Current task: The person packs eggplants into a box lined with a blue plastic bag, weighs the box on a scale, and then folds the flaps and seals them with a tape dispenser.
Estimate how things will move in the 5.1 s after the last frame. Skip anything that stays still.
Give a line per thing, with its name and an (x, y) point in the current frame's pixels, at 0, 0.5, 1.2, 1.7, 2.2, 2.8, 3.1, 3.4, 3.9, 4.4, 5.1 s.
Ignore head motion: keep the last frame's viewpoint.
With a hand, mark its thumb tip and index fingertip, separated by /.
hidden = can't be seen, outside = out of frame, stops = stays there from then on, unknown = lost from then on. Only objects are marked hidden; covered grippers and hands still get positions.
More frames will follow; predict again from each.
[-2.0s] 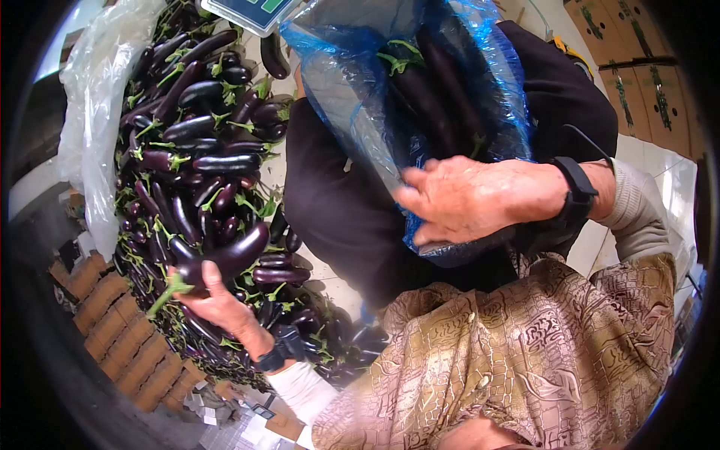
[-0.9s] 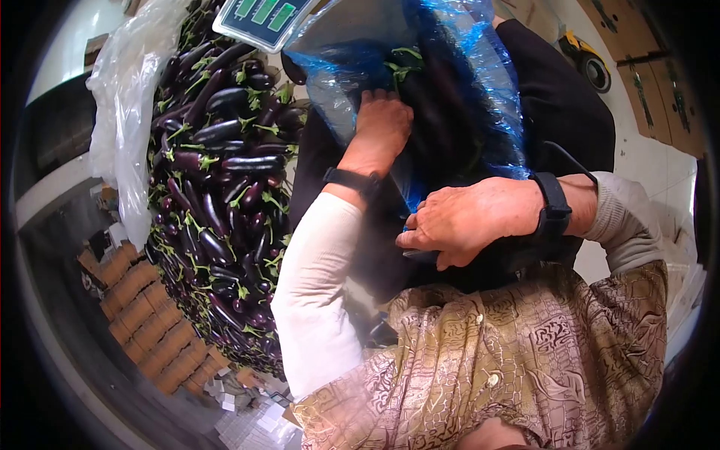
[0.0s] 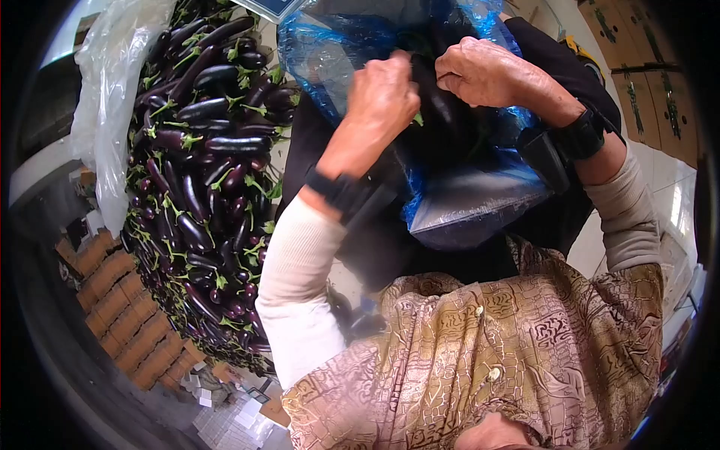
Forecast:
plump eggplant with long green stem: (434, 103) (415, 77) (434, 102) (421, 86) (423, 80) (426, 97) (427, 93) (429, 91) (423, 62) (438, 111) (445, 112)
blue plastic liner bag: (422, 112) (422, 112) (421, 112) (412, 104) (416, 121) (408, 125) (409, 122) (413, 118) stops
left hand: (411, 83)/(400, 73) (448, 147)/(432, 144) (411, 159)/(399, 134) (416, 163)/(404, 141) (435, 227)/(439, 204) (436, 229)/(431, 220) (439, 228)/(434, 215) (443, 224)/(438, 210) (438, 220)/(444, 199) (438, 222)/(440, 206) (440, 218)/(441, 199)
right hand: (449, 82)/(449, 81) (424, 60)/(404, 76) (421, 119)/(418, 69) (386, 99)/(392, 55) (387, 85)/(389, 72) (410, 127)/(394, 70) (415, 134)/(402, 76) (421, 138)/(404, 85) (438, 64)/(424, 49) (435, 98)/(405, 102) (399, 71)/(394, 66)

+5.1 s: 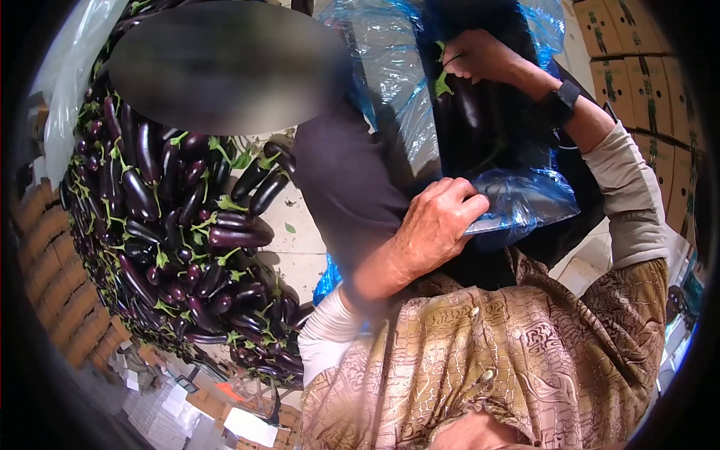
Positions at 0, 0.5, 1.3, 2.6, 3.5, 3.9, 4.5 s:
long glossy dark eggplant: (249, 181) (249, 181) (249, 181) (228, 176) (365, 118) (543, 113) (539, 106)
blue plastic liner bag: (456, 112) (460, 111) (449, 91) (464, 101) stops
left hand: (474, 222)/(482, 202) (467, 221)/(483, 203) (459, 242)/(468, 230) (193, 199)/(190, 188) (189, 154)/(194, 110) (357, 65)/(385, 57) (464, 166)/(491, 85)
right hand: (448, 64)/(443, 58) (437, 65)/(433, 55) (478, 106)/(473, 97) (515, 146)/(497, 123) (520, 149)/(465, 59) (602, 167)/(531, 97) (578, 161)/(549, 79)

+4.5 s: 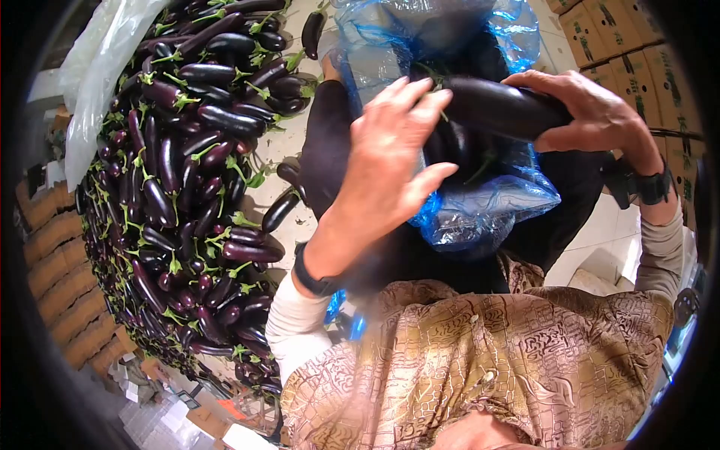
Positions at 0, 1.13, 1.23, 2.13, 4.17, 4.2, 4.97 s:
long glossy dark eggplant: (504, 109) (453, 101) (442, 112) hidden (439, 114) stops
slender dark eggplant: (280, 210) (280, 210) (280, 210) (278, 210) (484, 90) (485, 91) (484, 79)
left hand: (436, 163)/(444, 92) (503, 237)/(520, 212) (501, 237)/(518, 211) (293, 212)/(278, 197) (506, 129)/(483, 113) (507, 130)/(483, 112) (506, 150)/(485, 106)
right hand: (545, 152)/(511, 85) (446, 95)/(447, 91) (429, 104)/(443, 86) (458, 130)/(451, 109) (492, 117)/(480, 85) (495, 118)/(483, 90) (482, 90)/(501, 38)

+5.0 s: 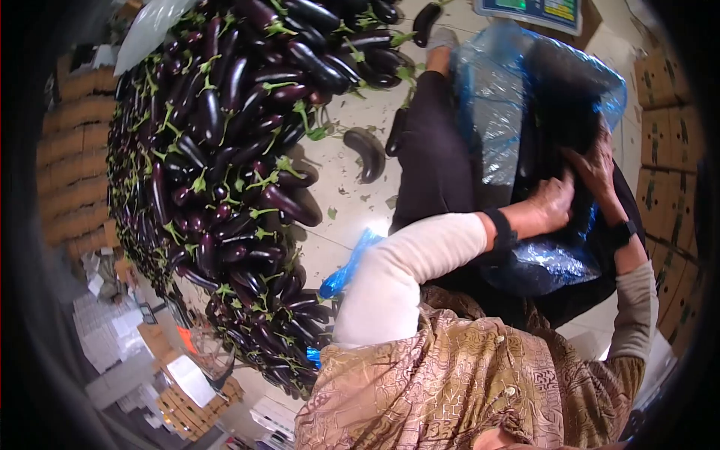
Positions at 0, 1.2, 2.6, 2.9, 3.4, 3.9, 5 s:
slender dark eggplant: (576, 141) (570, 169) stops
large glossy purple eggplant: (312, 15) (312, 15) (312, 15) (311, 17) (326, 10) (440, 50) (559, 161)
left hand: (570, 209)/(568, 164) (302, 221)/(298, 205) (342, 61)/(336, 55) (339, 29)/(326, 37) (348, 12)/(346, 15) (515, 99)/(520, 54) (570, 150)/(583, 133)
right hand: (568, 148)/(601, 112) (568, 151)/(596, 118) (573, 155)/(595, 127) (574, 157)/(597, 129) (575, 164)/(592, 140) (570, 152)/(600, 125) (639, 149)/(633, 152)

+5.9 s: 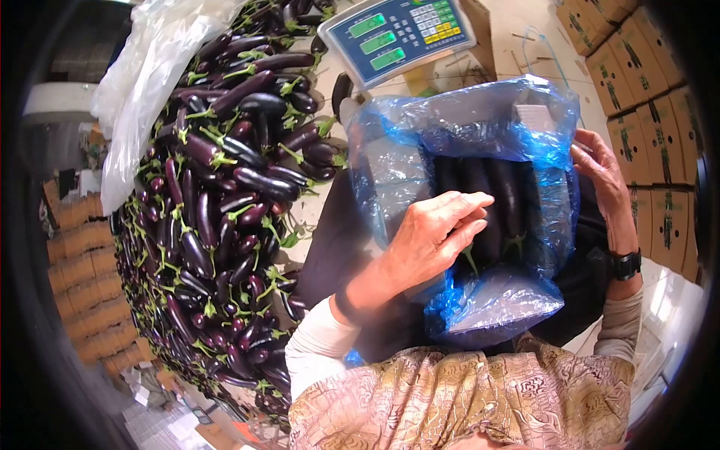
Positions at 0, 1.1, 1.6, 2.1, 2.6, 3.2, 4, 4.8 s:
small dark eggplant: (353, 218) (353, 218) (353, 218) (329, 233) (303, 250) (448, 278) (440, 193) (445, 185)
left hand: (479, 226)/(488, 198) (355, 294)/(356, 290) (358, 280)/(356, 275) (362, 222)/(351, 212) (295, 251)/(294, 242) (460, 276)/(457, 221) (468, 210)/(456, 178) (459, 204)/(457, 174)
right hand: (576, 147)/(573, 131) (532, 139)/(534, 122) (490, 159)/(485, 144) (515, 157)/(523, 145) (522, 153)/(542, 119) (535, 158)/(546, 124) (556, 162)/(556, 146) (573, 156)/(574, 136)

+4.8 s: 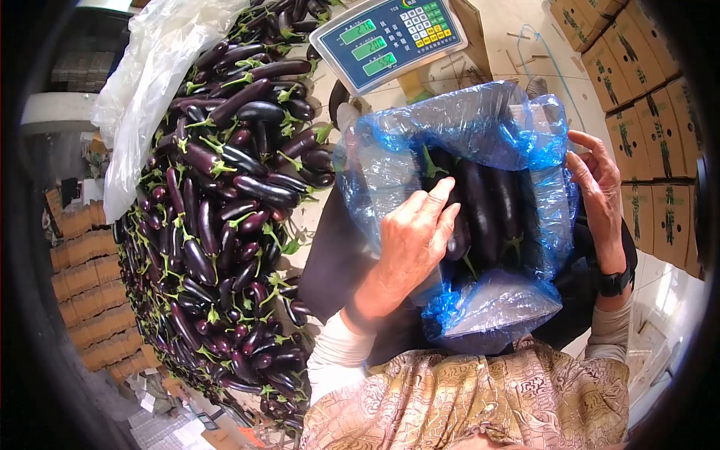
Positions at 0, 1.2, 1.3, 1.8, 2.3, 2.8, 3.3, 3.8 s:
blue plastic liner bag: (456, 208) (485, 234) (476, 233) (475, 239) (485, 238) (478, 246) (481, 256) (499, 270)
left hand: (453, 208)/(450, 178) (412, 219)/(412, 209) (442, 276)/(445, 264) (392, 252)/(377, 216) (497, 309)/(503, 295) (419, 328)/(415, 304) (430, 333)/(430, 322) (455, 334)/(466, 330)
right hand: (569, 155)/(569, 134) (559, 238)/(551, 231) (554, 257)/(549, 253) (568, 193)/(578, 161) (510, 299)/(513, 297) (563, 257)/(575, 221) (562, 287)/(557, 290) (598, 276)/(592, 255)

